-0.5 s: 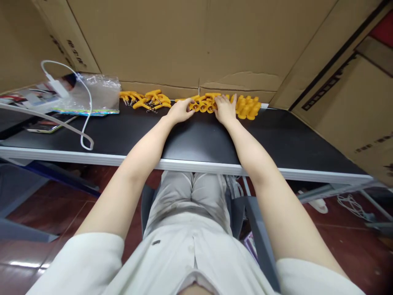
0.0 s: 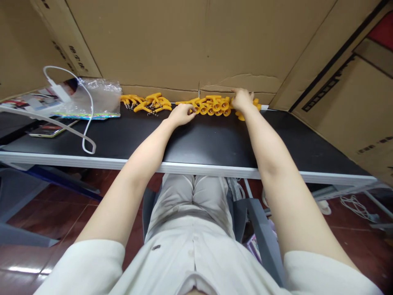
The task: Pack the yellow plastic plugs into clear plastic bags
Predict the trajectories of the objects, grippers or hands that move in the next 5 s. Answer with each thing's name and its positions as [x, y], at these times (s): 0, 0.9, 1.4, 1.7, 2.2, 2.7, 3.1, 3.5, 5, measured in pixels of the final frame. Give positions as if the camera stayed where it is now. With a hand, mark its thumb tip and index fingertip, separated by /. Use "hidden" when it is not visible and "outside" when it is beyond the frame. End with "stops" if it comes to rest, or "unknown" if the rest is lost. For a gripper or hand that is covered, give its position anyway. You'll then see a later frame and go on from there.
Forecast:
yellow flared plastic sleeve: hidden [230, 94] [233, 106] [219, 119] [217, 117] [217, 115] [216, 116] [216, 115] [209, 108]
yellow T-handle corkscrew: hidden hidden hidden [149, 107] [159, 94] [178, 107] [179, 112] [173, 111] [190, 102]
left hand: [193, 115]/[195, 114] [193, 114]/[194, 116] [171, 106]/[162, 98] [162, 112]/[159, 107] [172, 86]/[168, 89] [178, 108]/[178, 106] [183, 114]/[179, 112] [181, 115]/[177, 110] [193, 106]/[195, 101]
right hand: [233, 99]/[230, 91] [234, 91]/[233, 90] [236, 107]/[234, 104] [214, 116]/[216, 110] [214, 122]/[217, 117] [213, 124]/[214, 119] [213, 124]/[213, 119] [213, 124]/[214, 119] [204, 113]/[206, 106]

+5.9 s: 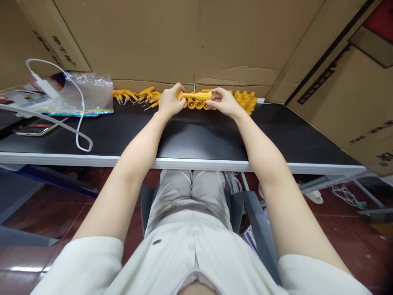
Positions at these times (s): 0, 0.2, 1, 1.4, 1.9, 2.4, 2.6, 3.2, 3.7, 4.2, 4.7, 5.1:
yellow flared plastic sleeve: [204, 96] [205, 96] [206, 95] [206, 95] [205, 95] [205, 95] [205, 94] [206, 95] [205, 95] [205, 94] [206, 93] [225, 82]
yellow T-handle corkscrew: [182, 96] [183, 96] [183, 94] [183, 95] [183, 95] [183, 95] [183, 95] [184, 95] [184, 95] [184, 95] [185, 95] [208, 81]
left hand: [181, 100]/[185, 93] [182, 100]/[186, 93] [183, 99]/[187, 91] [185, 99]/[187, 92] [188, 98]/[185, 93] [189, 97]/[185, 93] [189, 98]/[185, 93] [194, 98]/[189, 92] [193, 96]/[188, 93] [192, 98]/[187, 93] [193, 99]/[190, 87] [185, 107]/[188, 106]
right hand: [196, 100]/[204, 95] [201, 89]/[205, 101] [206, 77]/[205, 100] [211, 75]/[203, 97] [201, 96]/[206, 93] [202, 94]/[206, 94] [202, 92]/[206, 95] [205, 80]/[208, 98] [205, 83]/[206, 93] [204, 82]/[207, 95] [206, 79]/[208, 89] [216, 76]/[221, 78]

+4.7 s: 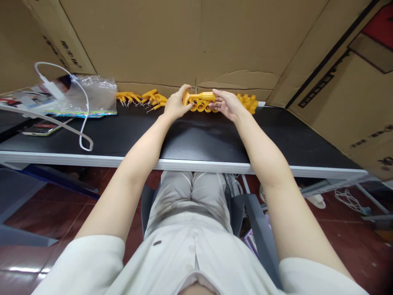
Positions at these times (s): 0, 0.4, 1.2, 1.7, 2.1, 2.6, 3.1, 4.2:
yellow flared plastic sleeve: [208, 97] [226, 86] [209, 95] [207, 96] hidden hidden hidden hidden
yellow T-handle corkscrew: [187, 98] [210, 85] [200, 94] [202, 93] hidden hidden hidden hidden
yellow flared plastic sleeve: hidden hidden hidden hidden hidden hidden [232, 102] [232, 111]
left hand: [195, 102]/[192, 90] [187, 109]/[189, 109] [189, 109]/[191, 111] stops
right hand: [208, 82]/[210, 93] [218, 80]/[223, 82] [203, 106]/[200, 101] [203, 103]/[200, 99] [221, 85]/[219, 86] [233, 104]/[229, 96] [230, 99]/[228, 93] [236, 107]/[233, 102]

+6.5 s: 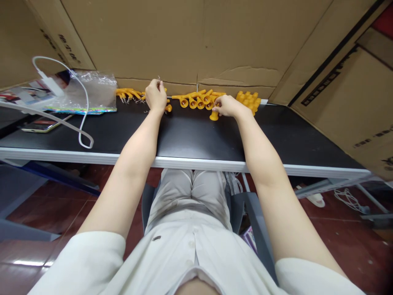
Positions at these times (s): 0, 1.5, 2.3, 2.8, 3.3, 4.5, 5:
yellow flared plastic sleeve: [215, 114] [211, 110] [206, 105] [205, 101] [206, 97] stops
yellow T-handle corkscrew: [165, 100] [177, 101] [185, 103] [184, 98] stops
left hand: [164, 81]/[164, 83] [176, 105]/[179, 101] [185, 108]/[187, 102] [184, 104]/[186, 96] [183, 101]/[187, 95] [187, 101]/[188, 93] [187, 101]/[189, 93]
right hand: [212, 111]/[211, 110] [211, 116]/[209, 110] [200, 111]/[200, 105] [201, 98]/[209, 103] [210, 78]/[205, 101] [206, 98]/[206, 92] [205, 87]/[208, 99]

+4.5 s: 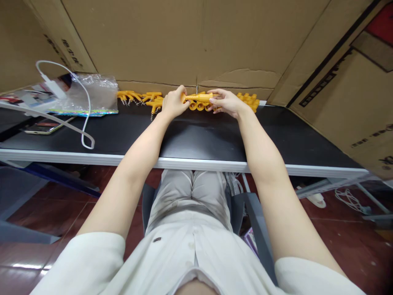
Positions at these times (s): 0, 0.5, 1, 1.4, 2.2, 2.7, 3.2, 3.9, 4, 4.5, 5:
yellow flared plastic sleeve: [206, 98] [206, 98] [207, 98] [208, 98] [206, 98] [206, 98] [207, 97] [219, 80] [211, 83] [196, 97] hidden
yellow T-handle corkscrew: [185, 98] [185, 98] [186, 98] [186, 98] [185, 98] [185, 98] [186, 97] [204, 79] [199, 83] [192, 93] hidden
left hand: [187, 103]/[188, 95] [187, 103]/[188, 94] [188, 103]/[189, 95] [189, 103]/[190, 95] [186, 103]/[187, 94] [187, 103]/[188, 94] [187, 103]/[189, 94] [180, 103]/[182, 88] [180, 104]/[183, 90] [182, 104]/[184, 95] [181, 104]/[183, 101]
right hand: [206, 100]/[206, 94] [204, 89]/[207, 100] [208, 80]/[206, 100] [209, 81]/[206, 101] [206, 98]/[205, 92] [205, 92]/[206, 95] [207, 91]/[208, 94] [209, 80]/[210, 75] [203, 86]/[204, 79] [197, 102]/[190, 97] [229, 101]/[238, 89]

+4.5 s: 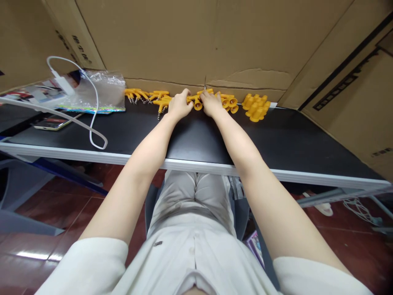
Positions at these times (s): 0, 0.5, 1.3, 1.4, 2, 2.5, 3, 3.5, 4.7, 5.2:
yellow flared plastic sleeve: hidden hidden [234, 114] [234, 114] [219, 111] [213, 112] [217, 107] [216, 105] [219, 102] [221, 97]
yellow T-handle corkscrew: [161, 103] [161, 103] [159, 104] [159, 103] [188, 90] [189, 87] [197, 98] stops
left hand: [190, 105]/[192, 95] [188, 105]/[191, 102] [170, 111]/[165, 99] [173, 107]/[167, 98] [193, 74]/[189, 82] [181, 73]/[184, 83] [197, 94]/[197, 89] [202, 103]/[199, 94] [199, 107]/[198, 102] [196, 103]/[197, 99]
right hand: [205, 103]/[198, 98] [239, 103]/[250, 91] [231, 107]/[236, 106] [229, 109]/[234, 107] [220, 121]/[218, 112] [213, 119]/[210, 115] [213, 112]/[213, 107] [210, 110]/[211, 102] [212, 107]/[210, 101] [213, 102]/[217, 94]

